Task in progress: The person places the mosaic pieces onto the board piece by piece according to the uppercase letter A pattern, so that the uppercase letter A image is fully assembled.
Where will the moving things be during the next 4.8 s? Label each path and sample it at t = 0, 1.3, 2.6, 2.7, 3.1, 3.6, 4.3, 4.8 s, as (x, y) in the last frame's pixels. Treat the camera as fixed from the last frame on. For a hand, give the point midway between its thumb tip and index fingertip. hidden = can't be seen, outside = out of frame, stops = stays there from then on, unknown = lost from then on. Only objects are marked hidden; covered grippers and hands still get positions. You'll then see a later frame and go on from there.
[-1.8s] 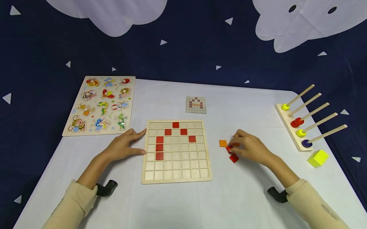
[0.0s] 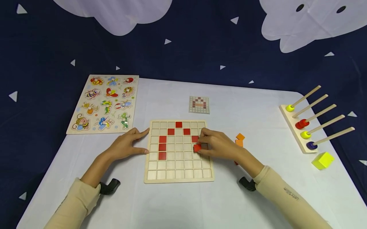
red square mosaic tile: (236, 163) (236, 163) (239, 160) (238, 160) (237, 161) (217, 158) (197, 155) (197, 155)
right hand: (199, 150) (210, 151) (241, 163) (240, 163) (238, 164) (217, 160) (197, 158) (197, 158)

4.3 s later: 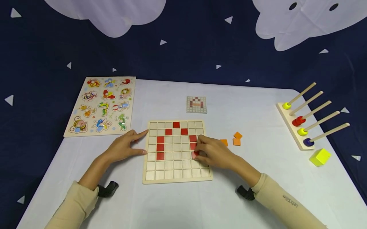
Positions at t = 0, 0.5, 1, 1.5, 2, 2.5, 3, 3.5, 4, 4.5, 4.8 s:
orange square mosaic tile: (224, 142) (224, 142) (224, 142) (223, 143) (218, 143) (196, 144) (176, 146) (169, 147) stops
right hand: (196, 157) (195, 157) (221, 146) (226, 144) (220, 144) (196, 146) (177, 148) (170, 149) (169, 149) (201, 143) (228, 144)

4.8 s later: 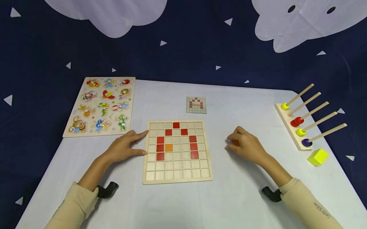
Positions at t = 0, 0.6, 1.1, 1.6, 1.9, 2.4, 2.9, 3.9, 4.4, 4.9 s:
orange square mosaic tile: (236, 142) (236, 143) (226, 143) (196, 144) (182, 146) (176, 147) stops
orange square mosaic tile: (237, 136) (237, 136) (237, 136) (237, 136) (237, 136) (237, 136) (237, 136) (237, 136) (238, 136) (229, 136)
right hand: (227, 144) (239, 145) (230, 145) (198, 145) (185, 147) (179, 149) (179, 149) (220, 138) (240, 137) (229, 137)

